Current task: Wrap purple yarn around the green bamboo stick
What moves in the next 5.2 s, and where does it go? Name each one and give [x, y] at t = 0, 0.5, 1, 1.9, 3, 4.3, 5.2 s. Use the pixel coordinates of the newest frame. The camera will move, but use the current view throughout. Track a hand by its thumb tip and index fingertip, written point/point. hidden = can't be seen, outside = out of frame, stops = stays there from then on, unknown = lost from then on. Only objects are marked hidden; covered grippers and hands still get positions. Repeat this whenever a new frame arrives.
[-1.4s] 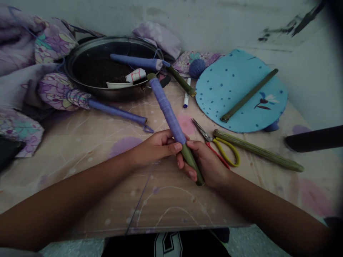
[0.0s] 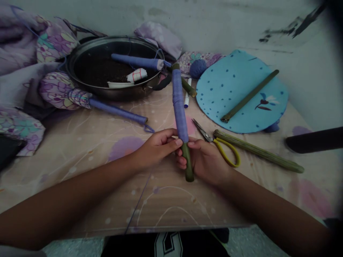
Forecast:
green bamboo stick wrapped in purple yarn: [181, 123] [180, 126] [177, 128] [176, 133] [180, 134] [181, 124] [180, 125]
left hand: [185, 141]/[186, 141] [185, 145]/[189, 143] [187, 145]/[183, 140] [189, 151]/[183, 145] [185, 147]/[184, 143] [186, 144]/[189, 141] [186, 144]/[186, 145]
right hand: [187, 145]/[181, 143] [188, 146]/[182, 146] [185, 142]/[180, 148] [185, 148]/[182, 154] [188, 145]/[181, 154] [187, 141]/[182, 146] [187, 146]/[181, 149]

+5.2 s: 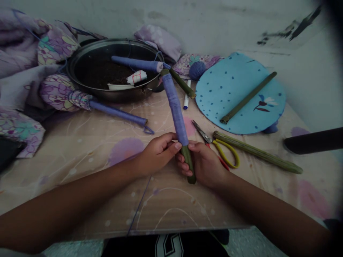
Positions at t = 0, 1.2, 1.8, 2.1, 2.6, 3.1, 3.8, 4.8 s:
green bamboo stick wrapped in purple yarn: [180, 126] [177, 133] [179, 132] [175, 133] [179, 134] [179, 133] stops

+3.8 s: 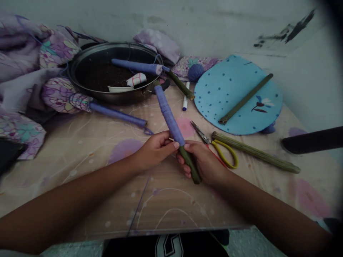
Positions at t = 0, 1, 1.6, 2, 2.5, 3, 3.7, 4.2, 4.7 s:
green bamboo stick wrapped in purple yarn: [176, 133] [177, 132] [179, 129] [178, 130] [177, 128] [177, 125] [176, 128] [180, 130] [178, 134]
left hand: [184, 145]/[182, 145] [184, 145]/[183, 144] [185, 146]/[185, 146] [185, 145]/[183, 143] [184, 143]/[183, 141] [184, 143]/[185, 139] [184, 144]/[184, 143] [186, 147]/[186, 143] [185, 149]/[185, 146]
right hand: [183, 147]/[180, 152] [185, 147]/[181, 151] [186, 147]/[181, 150] [184, 146]/[180, 147] [182, 142]/[180, 146] [182, 140]/[179, 142] [182, 143]/[180, 143] [186, 146]/[183, 147] [186, 149]/[182, 152]

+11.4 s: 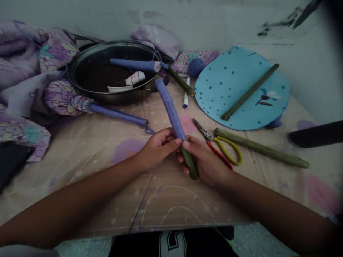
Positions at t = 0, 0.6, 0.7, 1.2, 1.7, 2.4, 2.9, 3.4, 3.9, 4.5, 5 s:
green bamboo stick wrapped in purple yarn: [178, 127] [177, 127] [177, 128] [183, 135] [177, 130] [177, 125] [180, 125] [178, 128] [178, 123] [173, 121] [174, 120]
right hand: [182, 140]/[180, 144] [185, 135]/[181, 148] [185, 134]/[182, 145] [180, 138]/[178, 145] [183, 141]/[181, 143] [182, 143]/[181, 142] [189, 143]/[183, 145] [186, 146]/[182, 150] [184, 143]/[183, 142] [184, 138]/[181, 141] [184, 137]/[178, 147]

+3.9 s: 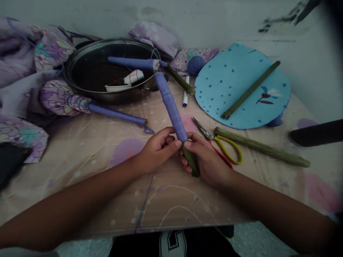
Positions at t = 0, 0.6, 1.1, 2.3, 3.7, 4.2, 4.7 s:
left hand: [184, 143]/[184, 134] [182, 139]/[182, 136] [182, 140]/[183, 139] [182, 138]/[181, 137] [185, 143]/[187, 142] [187, 146]/[186, 144] [184, 142]/[182, 142]
right hand: [183, 143]/[183, 142] [184, 138]/[180, 141] [183, 137]/[177, 147] [183, 135]/[178, 144] [186, 145]/[183, 145] [186, 144]/[183, 145] [184, 140]/[181, 148]

